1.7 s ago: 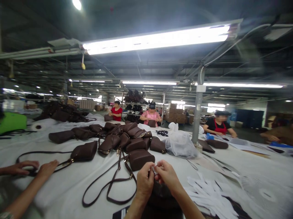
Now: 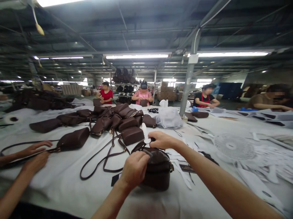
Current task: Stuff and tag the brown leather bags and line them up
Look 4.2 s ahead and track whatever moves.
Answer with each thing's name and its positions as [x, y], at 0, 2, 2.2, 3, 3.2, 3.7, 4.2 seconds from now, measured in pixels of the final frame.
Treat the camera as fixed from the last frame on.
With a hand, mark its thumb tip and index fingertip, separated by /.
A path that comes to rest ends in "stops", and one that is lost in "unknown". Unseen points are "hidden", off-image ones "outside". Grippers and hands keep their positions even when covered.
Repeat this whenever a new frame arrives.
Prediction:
brown leather bag with black tag: [155, 169] [155, 164] [156, 168] [159, 169] [160, 170] [162, 170] [159, 170]
left hand: [147, 159]/[151, 158] [149, 169]/[151, 173] [151, 172]/[148, 171] [149, 160]/[151, 162] [151, 157]/[153, 162] [158, 165]/[166, 166] [159, 154]/[163, 156]

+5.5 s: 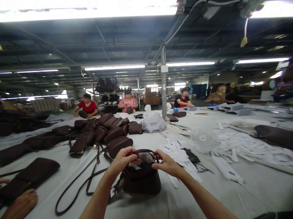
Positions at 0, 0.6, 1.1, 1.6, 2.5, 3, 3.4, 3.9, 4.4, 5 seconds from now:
brown leather bag with black tag: [141, 175] [140, 177] [140, 175] [140, 176] [138, 178] [145, 181] [151, 180] [150, 180] [145, 181] [151, 175]
left hand: [139, 157]/[137, 156] [124, 152]/[127, 148] [151, 169]/[155, 170] [151, 168]/[155, 165] [145, 169]/[147, 170] [137, 158]/[137, 159] [131, 162]/[130, 165] [140, 167]/[140, 169] [142, 178]/[146, 171] [151, 180]/[156, 178]
right hand: [154, 166]/[152, 159] [155, 168]/[152, 164] [155, 163]/[154, 161] [155, 158]/[156, 158] [147, 178]/[150, 175] [154, 175]/[156, 175] [167, 176]/[168, 174] [156, 171]/[153, 168] [145, 163]/[147, 166] [150, 162]/[157, 169]

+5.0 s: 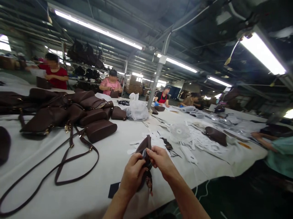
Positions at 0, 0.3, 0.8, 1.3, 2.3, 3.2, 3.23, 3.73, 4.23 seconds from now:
brown leather bag with black tag: [144, 162] [147, 164] [149, 165] [152, 166] [160, 163] [162, 163] [161, 163] [161, 166] [163, 166]
left hand: [144, 166]/[148, 164] [142, 169]/[144, 157] [145, 169]/[149, 162] [153, 171]/[154, 158] [159, 166]/[159, 166] [160, 165]/[162, 162] [160, 166]/[162, 162] [156, 163]/[156, 159] [158, 166]/[154, 157]
right hand: [146, 150]/[151, 156] [151, 156]/[147, 157] [156, 155]/[150, 150] [157, 150]/[156, 153] [160, 151]/[161, 150] [161, 152]/[163, 151] [161, 152]/[162, 151] [158, 154]/[159, 154] [156, 154]/[159, 156]

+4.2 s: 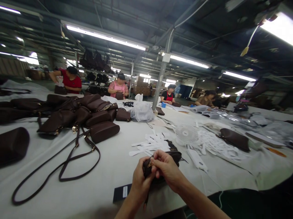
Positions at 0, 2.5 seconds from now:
left hand: [154, 169]/[151, 160] [120, 154]/[123, 153]
right hand: [150, 157]/[155, 159] [125, 144]/[122, 138]

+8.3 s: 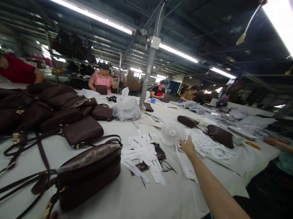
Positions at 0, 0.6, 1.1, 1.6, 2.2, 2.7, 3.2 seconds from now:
brown leather bag with long strap: [89, 175] [89, 175] [89, 175] [89, 175] [89, 175] [88, 178] [82, 185]

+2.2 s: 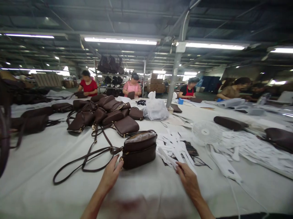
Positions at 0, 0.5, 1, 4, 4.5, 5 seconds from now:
black hang tag with string: hidden hidden hidden [199, 149] [167, 176] [140, 202]
left hand: [122, 160]/[122, 154] [121, 147]/[120, 141] [122, 145]/[117, 140] unknown
right hand: [177, 166]/[175, 163] [178, 165]/[179, 166] [179, 165]/[178, 163] [200, 147]/[204, 156] [173, 175]/[174, 178] [121, 184]/[126, 192]

